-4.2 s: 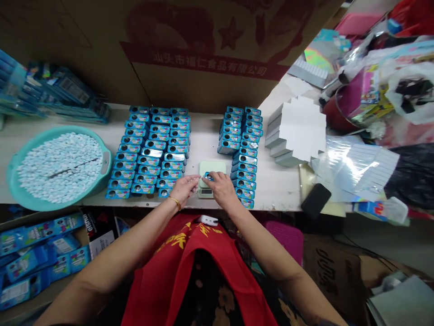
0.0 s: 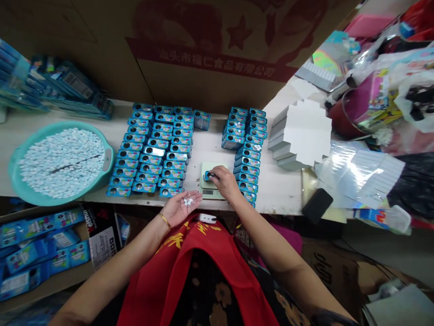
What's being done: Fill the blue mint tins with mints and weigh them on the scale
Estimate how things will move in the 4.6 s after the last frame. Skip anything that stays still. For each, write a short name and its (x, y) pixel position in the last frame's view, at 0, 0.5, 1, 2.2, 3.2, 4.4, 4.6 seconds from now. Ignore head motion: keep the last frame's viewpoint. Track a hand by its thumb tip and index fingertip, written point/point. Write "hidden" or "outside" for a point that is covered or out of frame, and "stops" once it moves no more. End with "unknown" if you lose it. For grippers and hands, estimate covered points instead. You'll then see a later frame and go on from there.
blue mint tin: (212, 176) (212, 176) (212, 176) (204, 130) (212, 174) (202, 127) (202, 127)
handful of white mints: (188, 201) (186, 208) (185, 215) (169, 209) (180, 203) hidden hidden
left hand: (189, 192)/(196, 192) (188, 204)/(193, 206) (190, 205)/(194, 206) (172, 202)/(174, 200) (181, 196)/(186, 194) (193, 214)/(196, 207) (192, 210)/(196, 205)
right hand: (213, 176)/(209, 173) (187, 219)/(183, 217) (189, 221)/(188, 221) (208, 130)/(206, 123) (220, 175)/(215, 173) (200, 208)/(195, 207) (225, 182)/(220, 180)

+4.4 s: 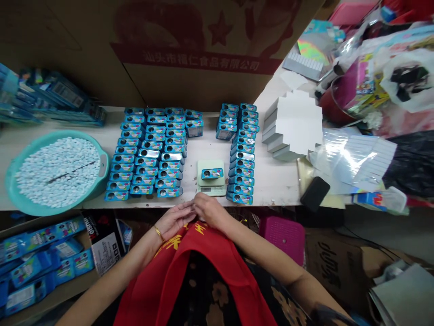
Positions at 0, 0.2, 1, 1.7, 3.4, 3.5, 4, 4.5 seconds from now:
blue mint tin: (212, 174) (212, 174) (212, 174) (210, 174) (194, 137) stops
blue mint tin: (226, 130) (226, 130) (226, 130) (226, 130) (217, 131) (213, 141) (208, 172) (209, 173)
handful of white mints: hidden hidden hidden hidden (50, 180) (68, 181) (154, 189) (175, 207)
left hand: (190, 211)/(193, 204) (190, 208)/(193, 202) (184, 209)/(187, 203) (182, 205)/(184, 200) (49, 176)/(49, 174) (63, 173)/(60, 173) (155, 182)/(154, 182) (176, 197)/(176, 197)
right hand: (196, 205)/(192, 205) (219, 178)/(215, 176) (236, 173)/(231, 170) (215, 181)/(211, 164) (224, 134)/(221, 135) (222, 144)/(217, 144) (215, 175)/(211, 171) (184, 208)/(180, 202)

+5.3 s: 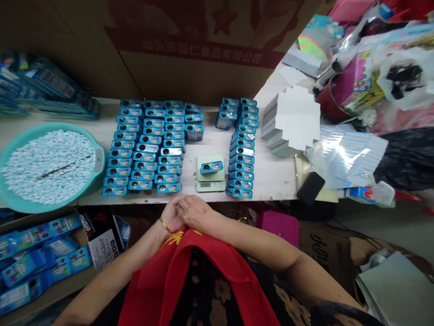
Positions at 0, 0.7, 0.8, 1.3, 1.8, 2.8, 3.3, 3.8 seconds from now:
handful of white mints: (182, 196) (187, 191) (185, 194) (179, 201) (183, 204) (183, 191) (179, 206) (186, 200)
right hand: (182, 213)/(181, 212) (211, 168)/(206, 165) (213, 168)/(208, 165) (229, 165)/(225, 163) (191, 204)/(183, 197) (218, 166)/(213, 162) (239, 166)/(236, 163) (196, 194)/(193, 192)

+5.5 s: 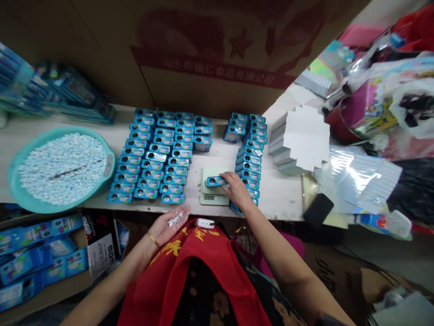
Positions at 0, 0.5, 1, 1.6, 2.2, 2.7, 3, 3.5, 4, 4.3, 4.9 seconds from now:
blue mint tin: (216, 181) (201, 149) stops
blue mint tin: (234, 133) (234, 133) (228, 144) (220, 161) (218, 181) (218, 181) (218, 181) (218, 181) (218, 181) (219, 180) (202, 156)
handful of white mints: (176, 219) (167, 215) (169, 219) (173, 218) (181, 221) (186, 224) (188, 223) (187, 221) (189, 222) (193, 211) hidden
left hand: (179, 215)/(183, 204) (171, 210)/(173, 201) (173, 213)/(174, 204) (177, 214)/(180, 205) (185, 206)/(190, 208) (192, 213)/(193, 214) (194, 212)/(197, 212) (192, 212)/(198, 211) (194, 214)/(197, 208) (198, 204)/(200, 199) (205, 191)/(200, 183)
right hand: (224, 185)/(220, 173) (213, 149)/(211, 141) unknown

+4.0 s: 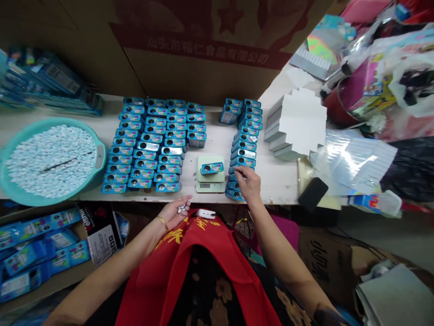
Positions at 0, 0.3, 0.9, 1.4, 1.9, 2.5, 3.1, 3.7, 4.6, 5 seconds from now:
blue mint tin: (212, 168) (212, 168) (195, 145) stops
blue mint tin: (237, 196) (237, 196) (237, 196) (245, 192) (235, 190) (215, 172) stops
handful of white mints: (183, 210) (188, 199) hidden hidden (189, 194) (190, 198) (197, 194) (203, 189) hidden hidden
left hand: (188, 202)/(191, 196) (192, 192)/(194, 187) (199, 180)/(195, 172) (205, 179)/(201, 169) (195, 187)/(197, 184) (192, 188)/(197, 189) (196, 197)/(199, 199) (203, 181)/(206, 181) (189, 203)/(192, 193) (190, 197)/(192, 192)
right hand: (238, 172)/(233, 169) (225, 173)/(223, 162) (200, 150)/(197, 139) (250, 194)/(248, 187) (239, 197)/(235, 195) (200, 198)/(197, 191) (192, 211)/(189, 209) (206, 186)/(201, 183) (243, 176)/(239, 173) (237, 176)/(232, 172)

